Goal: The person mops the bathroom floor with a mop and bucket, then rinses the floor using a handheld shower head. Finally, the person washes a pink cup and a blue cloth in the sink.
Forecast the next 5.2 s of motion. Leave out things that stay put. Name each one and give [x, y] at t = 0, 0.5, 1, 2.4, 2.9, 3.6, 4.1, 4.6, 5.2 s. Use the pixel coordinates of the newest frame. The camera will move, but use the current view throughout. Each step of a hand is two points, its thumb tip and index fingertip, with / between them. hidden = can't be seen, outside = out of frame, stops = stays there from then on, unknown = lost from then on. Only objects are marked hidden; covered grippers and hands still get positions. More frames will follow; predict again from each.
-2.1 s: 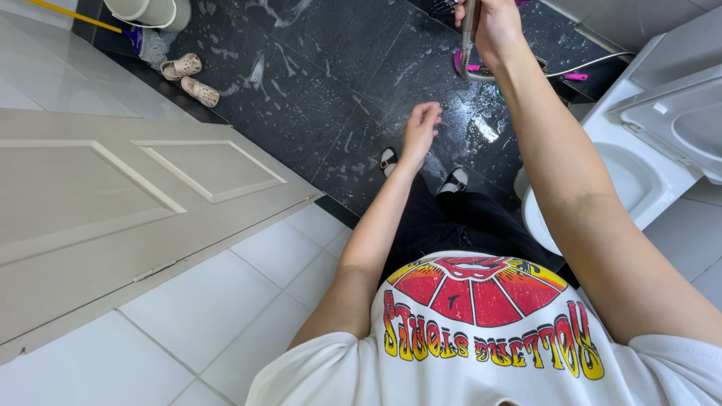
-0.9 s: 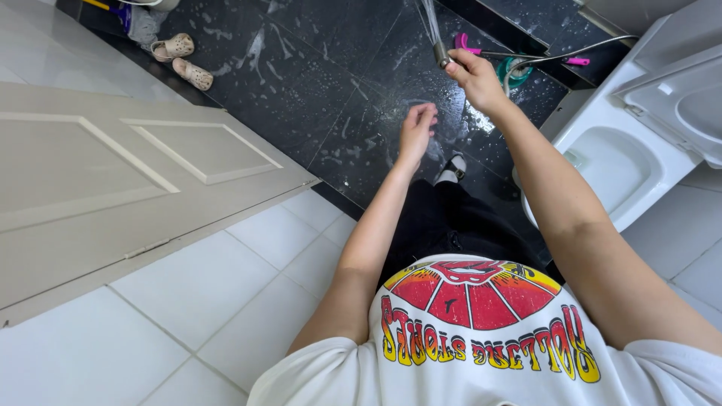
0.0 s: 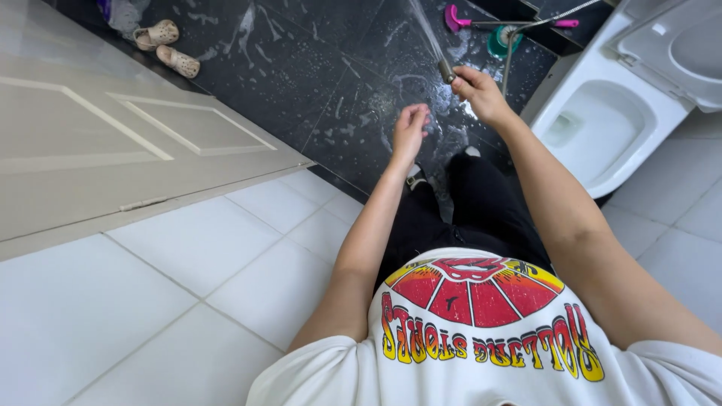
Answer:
metal handheld sprayer with hose: [453, 78] [550, 111] [543, 135] [549, 128] [517, 140] [492, 183] [523, 203] [514, 208] [532, 201]
left hand: [423, 107]/[426, 106] [482, 122]/[482, 120] [515, 144]/[513, 141] [501, 164]/[500, 160] [496, 169]/[495, 164] [483, 176]/[482, 171] [463, 186]/[464, 182] [458, 198]/[458, 193] [498, 209]/[496, 202]
right hand: [452, 79]/[446, 74] [551, 110]/[541, 113] [543, 137]/[536, 139] [548, 137]/[548, 131] [519, 150]/[516, 139] [496, 194]/[493, 183] [523, 212]/[522, 200] [516, 218]/[512, 204] [539, 210]/[529, 199]

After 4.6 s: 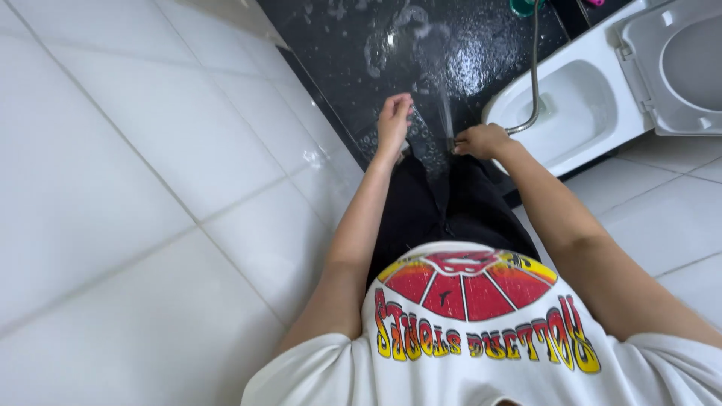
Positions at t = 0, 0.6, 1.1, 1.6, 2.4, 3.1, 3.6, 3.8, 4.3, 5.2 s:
metal handheld sprayer with hose: [457, 144] [475, 141] [476, 132] [479, 126] [506, 133] [503, 113] [507, 112] [511, 115] [511, 96] [512, 85]
left hand: [407, 100]/[410, 98] [440, 128]/[442, 123] [459, 123]/[447, 122] [468, 115]/[469, 115] [496, 120]/[503, 129] [499, 107]/[498, 105] [502, 105]/[502, 102] [505, 106]/[507, 108] [504, 90]/[502, 83] [506, 78]/[503, 68]
right hand: [454, 153]/[457, 141] [477, 151]/[474, 139] [478, 142]/[472, 127] [485, 137]/[475, 122] [508, 144]/[503, 132] [510, 126]/[504, 111] [510, 124]/[506, 110] [514, 127]/[508, 116] [516, 108]/[512, 95] [517, 97]/[511, 81]

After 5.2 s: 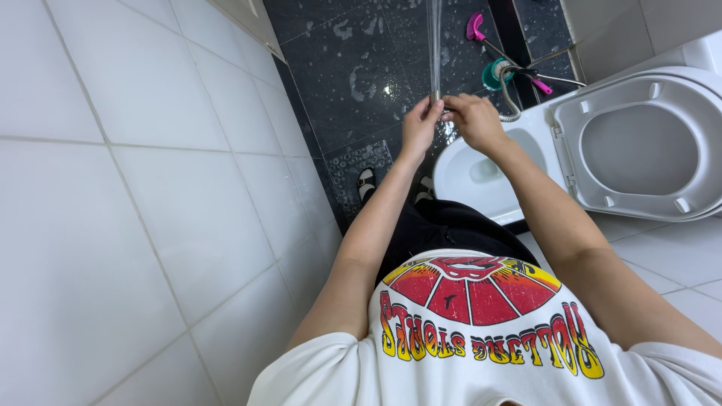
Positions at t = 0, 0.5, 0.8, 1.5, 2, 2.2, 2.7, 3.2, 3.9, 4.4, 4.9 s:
metal handheld sprayer with hose: [443, 108] [448, 110] [454, 119] [433, 128] [433, 132] [443, 138] [440, 120] [444, 130] [452, 100] [446, 109] [441, 140]
left hand: [441, 102]/[441, 96] [446, 107]/[443, 98] [454, 116]/[453, 111] [429, 124]/[433, 126] [430, 128]/[433, 130] [440, 132]/[443, 139] [438, 118]/[439, 117] [442, 124]/[445, 127] [451, 98]/[451, 91] [446, 107]/[443, 100] [438, 135]/[441, 141]
right hand: [444, 116]/[441, 102] [447, 121]/[446, 105] [453, 130]/[452, 116] [432, 135]/[431, 126] [433, 140]/[431, 130] [441, 145]/[440, 138] [443, 130]/[440, 121] [445, 136]/[443, 128] [454, 111]/[452, 96] [451, 119]/[447, 105] [441, 147]/[440, 139]

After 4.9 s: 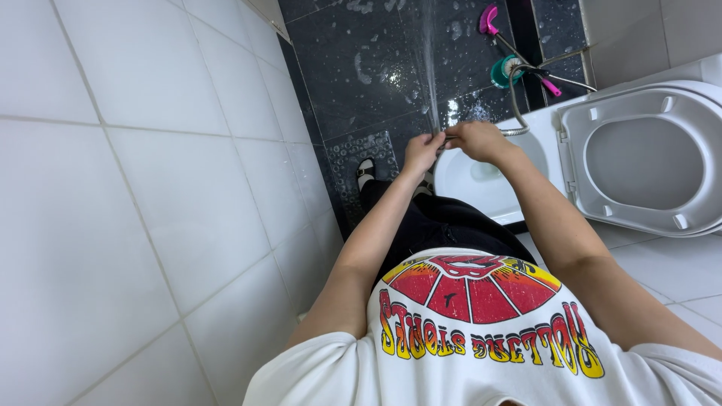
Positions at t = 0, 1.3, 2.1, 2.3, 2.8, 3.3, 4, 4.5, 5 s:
metal handheld sprayer with hose: [446, 138] [425, 161] [430, 162] [425, 170] [410, 151] [412, 152] [404, 146] [411, 152] [401, 141]
left hand: [443, 132]/[445, 138] [422, 156]/[426, 165] [426, 158]/[430, 165] [423, 166]/[426, 174] [407, 149]/[411, 153] [411, 149]/[414, 155] [403, 144]/[404, 148] [409, 149]/[413, 155] [399, 140]/[400, 142]
right hand: [445, 145]/[444, 137] [426, 168]/[423, 158] [428, 169]/[428, 161] [425, 175]/[424, 167] [412, 160]/[407, 149] [415, 161]/[411, 150] [408, 156]/[403, 144] [412, 163]/[409, 151] [405, 153]/[400, 141]

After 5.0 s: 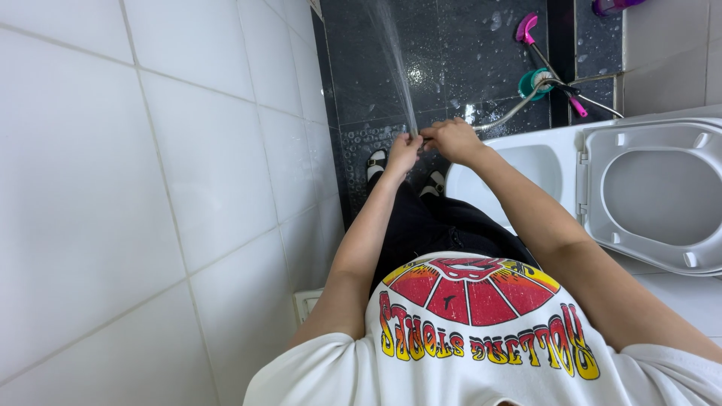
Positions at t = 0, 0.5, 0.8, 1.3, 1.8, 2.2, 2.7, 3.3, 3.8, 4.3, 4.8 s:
metal handheld sprayer with hose: [423, 136] [425, 130] [440, 146] [449, 138] [447, 126] [447, 140] [447, 121] [463, 159] [478, 149] [481, 143] [481, 133]
left hand: [421, 135]/[421, 138] [423, 129]/[420, 126] [437, 141]/[435, 145] [446, 134]/[443, 135] [446, 126]/[441, 122] [447, 137]/[442, 140] [444, 120]/[440, 115] [462, 151]/[458, 162] [474, 143]/[470, 148] [477, 138]/[475, 139] [478, 130]/[476, 125]
right hand: [426, 149]/[422, 137] [428, 144]/[425, 128] [441, 156]/[438, 144] [449, 148]/[449, 136] [449, 140]/[450, 125] [449, 152]/[447, 138] [446, 134]/[448, 119] [462, 165]/[463, 155] [474, 155]/[477, 148] [478, 150]/[480, 141] [480, 143]/[482, 130]

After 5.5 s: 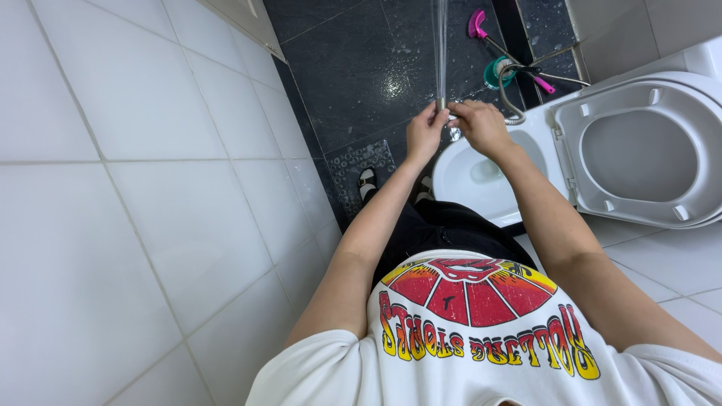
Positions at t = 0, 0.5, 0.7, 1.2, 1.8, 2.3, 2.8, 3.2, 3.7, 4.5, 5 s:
metal handheld sprayer with hose: [448, 113] [449, 115] [449, 107] [447, 114] [448, 116] [448, 136] [439, 165] [434, 165] [429, 158] [429, 162] [424, 138]
left hand: [447, 111]/[445, 103] [448, 113]/[445, 104] [449, 107]/[445, 96] [445, 112]/[438, 101] [447, 115]/[441, 103] [448, 132]/[446, 133] [437, 159]/[436, 170] [432, 159]/[431, 169] [426, 154]/[428, 159] [427, 159]/[429, 163] [420, 138]/[420, 132]
right hand: [449, 124]/[448, 108] [452, 126]/[449, 108] [450, 120]/[448, 101] [447, 125]/[446, 108] [446, 129]/[445, 111] [447, 145]/[448, 135] [436, 172]/[438, 164] [432, 171]/[434, 163] [429, 164]/[429, 154] [430, 170]/[429, 160] [426, 150]/[424, 136]

